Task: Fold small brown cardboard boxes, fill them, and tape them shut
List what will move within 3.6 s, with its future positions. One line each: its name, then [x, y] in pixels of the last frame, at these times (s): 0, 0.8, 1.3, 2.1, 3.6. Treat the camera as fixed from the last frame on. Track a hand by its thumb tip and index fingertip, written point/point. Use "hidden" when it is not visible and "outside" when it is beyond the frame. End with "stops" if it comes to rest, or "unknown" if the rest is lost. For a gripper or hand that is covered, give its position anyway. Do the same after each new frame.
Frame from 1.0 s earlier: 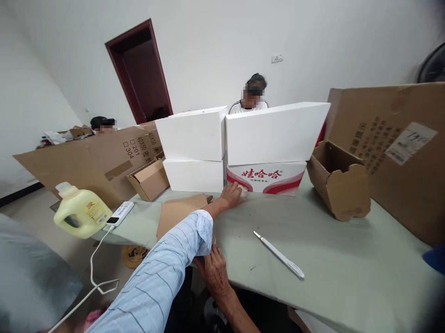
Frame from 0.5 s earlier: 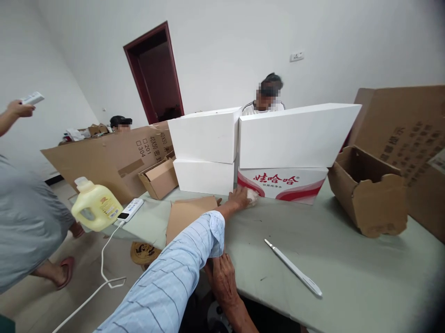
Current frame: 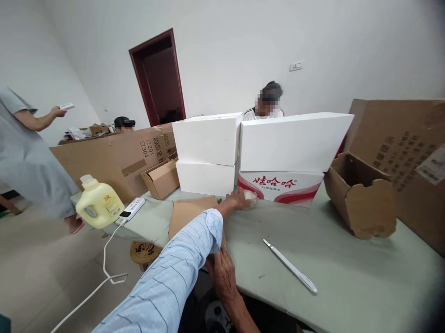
small brown cardboard box: [191, 216] [193, 223] [184, 233] [186, 245] [210, 241]
left hand: [253, 201]/[245, 191] [176, 237]/[181, 219] [163, 215]/[169, 214] [158, 234]/[171, 237] [175, 224]/[170, 209]
right hand: [208, 253]/[208, 248] [207, 226]/[209, 221] [205, 218]/[206, 210] [197, 261]/[202, 246] [254, 215]/[249, 207]

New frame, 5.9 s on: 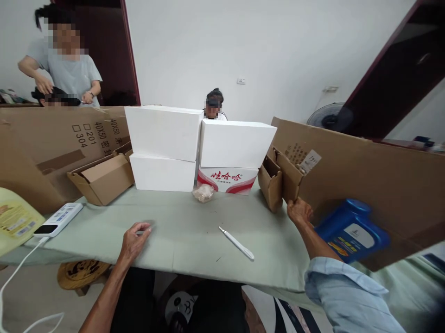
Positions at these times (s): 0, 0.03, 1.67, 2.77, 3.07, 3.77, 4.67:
crumpled ball of clear tape: [204, 193] [204, 193] [199, 205] [193, 241] [182, 257] [182, 245] [171, 256]
right hand: [289, 200]/[287, 202] [288, 200]/[286, 202] [208, 199]/[210, 200] [212, 221]/[211, 235] [199, 231]/[201, 240] [209, 227]/[201, 232] [197, 232]/[192, 240]

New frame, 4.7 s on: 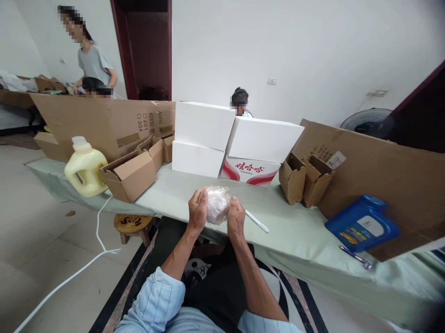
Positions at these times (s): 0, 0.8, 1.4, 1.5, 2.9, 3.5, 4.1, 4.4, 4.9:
crumpled ball of clear tape: [217, 204] [213, 211] [216, 206] [216, 205] [212, 199] [213, 211] [228, 179] stops
left hand: [207, 190]/[210, 190] [208, 192]/[211, 194] [203, 192]/[208, 189] [208, 192]/[209, 190] [205, 191]/[205, 189] [206, 197]/[203, 192] [187, 190]/[186, 184] [146, 169]/[135, 159] [123, 175]/[104, 167]
right hand: [235, 194]/[227, 203] [227, 195]/[223, 205] [230, 195]/[224, 201] [232, 194]/[223, 200] [224, 197]/[219, 201] [220, 207]/[219, 209] unknown

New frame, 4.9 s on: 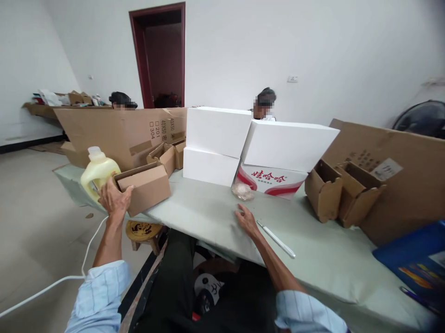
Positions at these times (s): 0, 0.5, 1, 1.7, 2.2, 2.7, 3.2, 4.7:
small brown cardboard box with taped seam: [143, 188] [152, 189] [169, 188] [205, 206] [213, 212] [214, 219] [217, 231] [214, 216]
white craft knife: [277, 240] [277, 240] [277, 240] [277, 240] [277, 240] [277, 240] [277, 240] [273, 211]
left hand: [132, 186]/[114, 177] [140, 193]/[127, 186] [153, 194]/[147, 190] [182, 212]/[179, 191] [188, 229]/[186, 203] [188, 255]/[186, 213] [191, 251]/[185, 213] [192, 235]/[196, 211]

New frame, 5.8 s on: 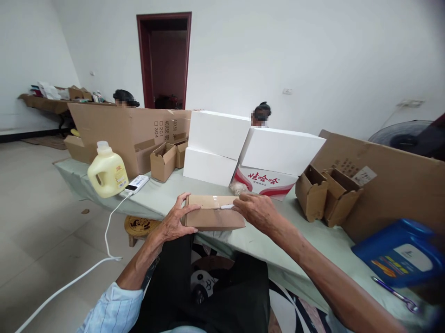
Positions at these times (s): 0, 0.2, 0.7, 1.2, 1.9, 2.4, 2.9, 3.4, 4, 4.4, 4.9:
white craft knife: [233, 206] [236, 207] [255, 223] [265, 227] stops
left hand: [195, 230]/[200, 207] [192, 229]/[198, 207] [194, 228]/[197, 203] [205, 213]/[211, 202] [215, 205]/[216, 211] [220, 219]/[217, 225] [213, 198]/[210, 196] [211, 200]/[211, 197] [210, 200]/[213, 193] [211, 209]/[212, 202] [212, 200]/[212, 203]
right hand: [233, 204]/[238, 209] [245, 203]/[248, 208] [256, 215]/[253, 213] [228, 206]/[226, 212] [226, 206]/[223, 212] [227, 208]/[226, 214] [227, 212]/[226, 220] [226, 212]/[225, 219] [226, 211]/[223, 201] [225, 209]/[223, 200] [222, 210]/[223, 199]

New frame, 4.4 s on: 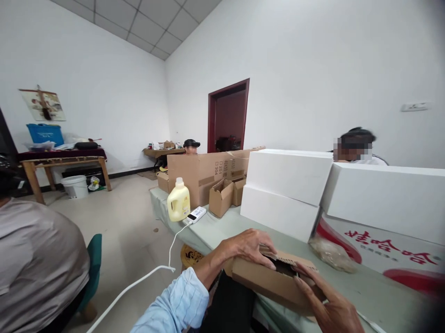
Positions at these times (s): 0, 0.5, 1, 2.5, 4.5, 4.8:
small brown cardboard box with taped seam: [273, 277] [276, 281] [273, 278] [311, 302] hidden [282, 295]
crumpled ball of clear tape: [332, 254] [332, 254] [332, 254] [348, 265] [341, 261] [344, 255]
left hand: [276, 271]/[277, 262] [276, 258]/[277, 263] [270, 243]/[271, 250] [352, 256]/[348, 249] [343, 266]/[341, 254] [345, 257]/[346, 252]
right hand: [298, 279]/[294, 265] [293, 279]/[294, 263] [293, 286]/[292, 270] [294, 326]/[291, 306] unknown

